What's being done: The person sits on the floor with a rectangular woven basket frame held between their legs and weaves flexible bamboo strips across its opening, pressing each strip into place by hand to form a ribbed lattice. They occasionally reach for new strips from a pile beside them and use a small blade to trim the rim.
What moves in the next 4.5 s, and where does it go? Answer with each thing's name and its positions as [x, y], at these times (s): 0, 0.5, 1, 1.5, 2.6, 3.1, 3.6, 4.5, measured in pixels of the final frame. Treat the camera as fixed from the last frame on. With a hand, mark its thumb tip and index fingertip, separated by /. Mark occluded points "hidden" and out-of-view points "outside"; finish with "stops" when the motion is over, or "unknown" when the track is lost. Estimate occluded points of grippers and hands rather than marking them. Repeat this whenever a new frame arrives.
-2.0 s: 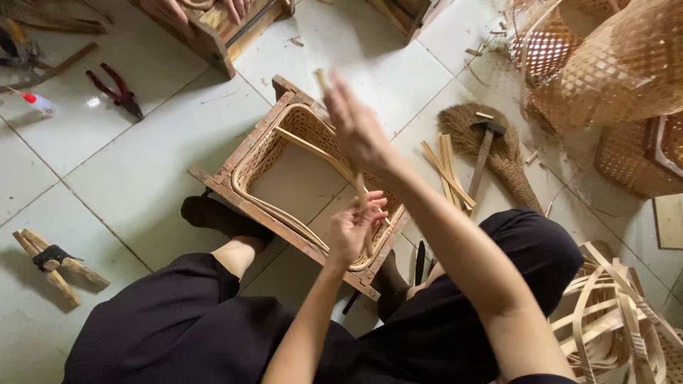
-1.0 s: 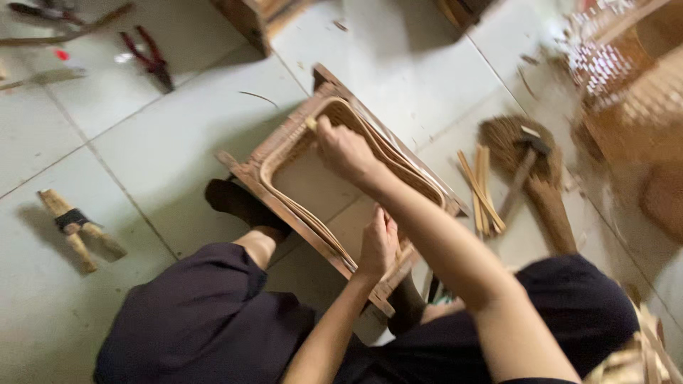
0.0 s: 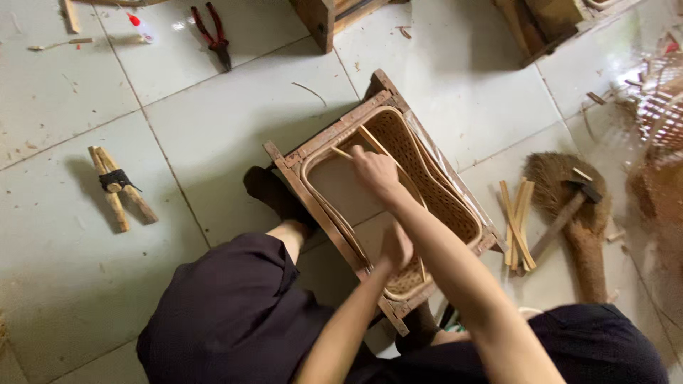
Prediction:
wooden frame holding a woven basket: [384, 201] [386, 205] [404, 197] [568, 290] [395, 210] [387, 209] [394, 208] [400, 200]
wooden-handled hammer: [563, 219] [563, 219] [563, 219] [563, 219] [563, 219] [576, 233] [623, 258] [515, 279]
long pale bamboo strip: [379, 203] [435, 186] stops
left hand: [412, 231]/[406, 208] outside unknown
right hand: [353, 162]/[359, 155] [375, 300]/[376, 279] [402, 250]/[401, 223] [541, 235]/[541, 218] [477, 292]/[471, 287] [541, 247]/[565, 245] [584, 254]/[578, 257] [491, 299]/[500, 288]

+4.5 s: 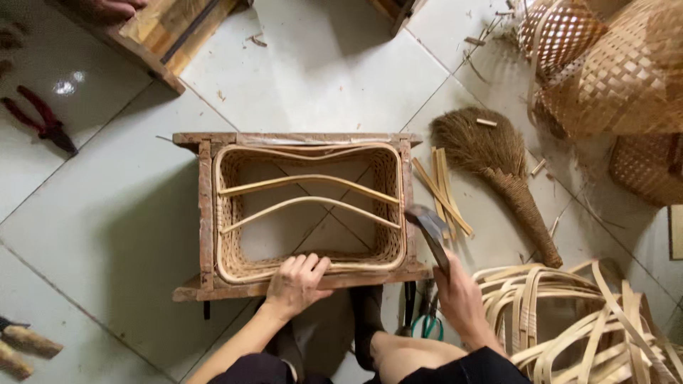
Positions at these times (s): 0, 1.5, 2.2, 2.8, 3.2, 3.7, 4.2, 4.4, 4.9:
wooden-handled hammer: [440, 251] [484, 205] stops
short bamboo strip: hidden [462, 200] [449, 255] [399, 256] [371, 212] [366, 223] stops
left hand: [327, 291]/[323, 260] [331, 300]/[328, 270] [342, 270]/[333, 272] [338, 295]/[331, 266] [340, 293]/[334, 268] [342, 281]/[331, 259] [326, 156]/[330, 150] [324, 165]/[325, 157] [326, 163]/[326, 155]
right hand: [436, 269]/[441, 255] [455, 140]/[445, 145] [394, 282]/[393, 267] [383, 267]/[373, 248] [386, 148]/[374, 150] [369, 154]/[366, 163] [353, 153]/[360, 160] [355, 157]/[359, 165] [348, 167]/[354, 166]

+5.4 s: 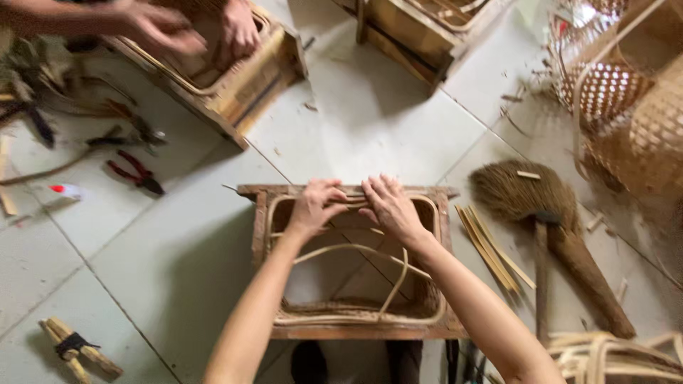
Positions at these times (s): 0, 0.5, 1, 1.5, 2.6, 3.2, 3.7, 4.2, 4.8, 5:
wooden frame holding a woven basket: [352, 261] [351, 262] [355, 261] [352, 260] [349, 268] [352, 276] [359, 267] [365, 271] [363, 274] [362, 276]
short bamboo strip: hidden hidden hidden hidden hidden [489, 249] [441, 313] [354, 337] [346, 334] [345, 336]
left hand: [345, 208]/[341, 200] [350, 210]/[349, 202] [347, 207]/[349, 197] [349, 203]/[349, 194] [346, 354]/[343, 329] [356, 368]/[348, 337] [376, 218]/[368, 186] [380, 215]/[375, 197] [376, 200]/[375, 200] [377, 200]/[375, 201]
right hand: [358, 207]/[364, 176] [361, 204]/[359, 175] [355, 205]/[358, 174] [356, 202]/[359, 175] [379, 329]/[365, 307] [483, 214]/[480, 206] [381, 287]/[371, 282] [321, 334]/[318, 325] stops

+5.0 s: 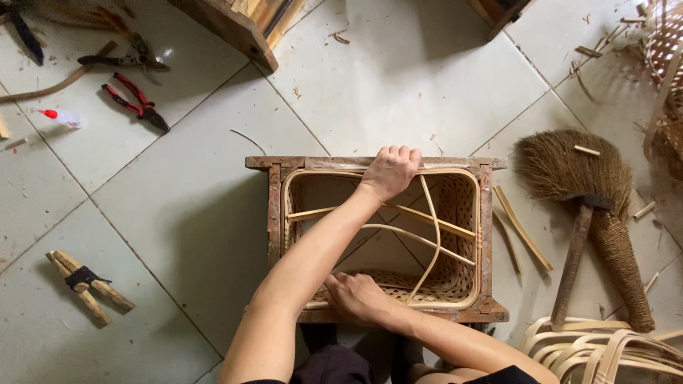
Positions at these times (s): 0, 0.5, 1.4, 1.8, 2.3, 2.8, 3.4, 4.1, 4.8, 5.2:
wooden frame holding a woven basket: [380, 239] [381, 235] [380, 236] [374, 239] [378, 237] [372, 236] [374, 236] [372, 238] [364, 238] [365, 244]
short bamboo strip: [357, 298] hidden hidden [438, 247] [404, 252] [412, 249] [407, 252] [407, 259] [403, 272] [403, 272]
left hand: [406, 159]/[404, 161] [401, 156]/[401, 154] [410, 150]/[405, 154] [369, 268]/[360, 245] [366, 328]/[366, 303] [380, 175]/[381, 165] [381, 176]/[379, 173] [377, 182]/[376, 175] [365, 175]/[371, 167] [367, 180]/[366, 175]
right hand: [332, 296]/[333, 283] [329, 284]/[333, 276] [326, 284]/[333, 278] [418, 206]/[404, 206] [418, 175]/[407, 181] [399, 185]/[405, 187] [394, 188]/[396, 187] [400, 195]/[402, 163] [387, 180]/[385, 165] [499, 186]/[514, 170]

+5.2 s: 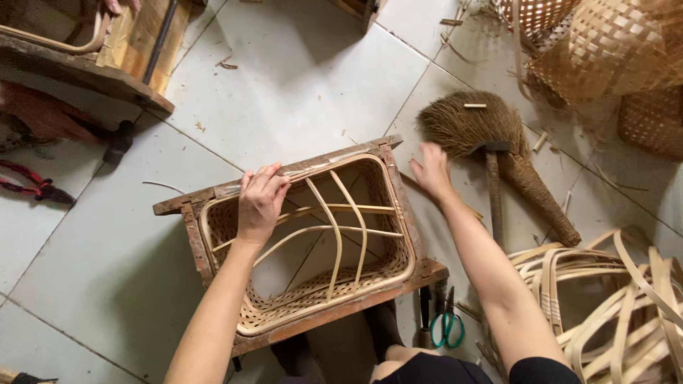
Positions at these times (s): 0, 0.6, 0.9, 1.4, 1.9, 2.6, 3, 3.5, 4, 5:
wooden frame holding a woven basket: [304, 243] [314, 234] stops
short bamboo strip: [443, 192] [328, 239] [314, 243] [320, 243] [322, 240] [305, 245] [307, 246] [315, 244] [312, 243] [300, 235]
short bamboo strip: [418, 187] [418, 187] [418, 187] [418, 187] [418, 187] [418, 187] [418, 187] [418, 187] [418, 187] [452, 117]
left hand: [287, 184]/[284, 179] [294, 175]/[293, 172] [296, 174]/[297, 169] [294, 171]/[292, 166] [294, 172]/[291, 167] [279, 179]/[277, 174] [279, 179]/[277, 173] [279, 179]/[277, 173] [278, 180]/[278, 174] [236, 192]/[238, 186]
right hand: [409, 154]/[417, 136] [323, 156]/[315, 159] [312, 168]/[309, 175] [305, 176]/[309, 175] [300, 186]/[304, 173] [294, 175]/[293, 180] [286, 179]/[292, 175] [286, 189]/[294, 181] [282, 194]/[285, 180] [441, 87]/[439, 77]

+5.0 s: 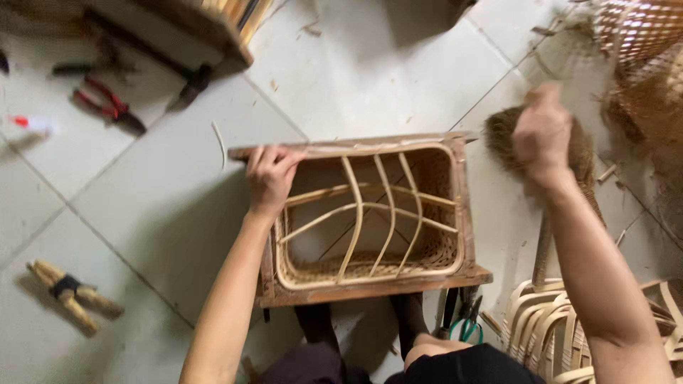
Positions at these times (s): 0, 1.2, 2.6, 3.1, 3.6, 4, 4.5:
short bamboo strip: [391, 211] [391, 211] [380, 229] [442, 221] [501, 213] stops
short bamboo strip: [359, 215] [359, 215] [359, 215] [359, 215] [359, 215] [357, 226] [380, 231]
short bamboo strip: [539, 133] [334, 229] [328, 226] stops
left hand: [298, 161]/[302, 155] [308, 157]/[308, 149] [337, 159]/[339, 149] [336, 159]/[334, 156] [337, 161]/[334, 155] [336, 160]/[334, 156] [342, 158]/[341, 153]
right hand: [532, 101]/[532, 90] [314, 174]/[322, 171] [360, 170]/[363, 174] [483, 128]/[458, 132] [405, 178]/[404, 164] [342, 173]/[350, 173] [393, 171]/[383, 172]

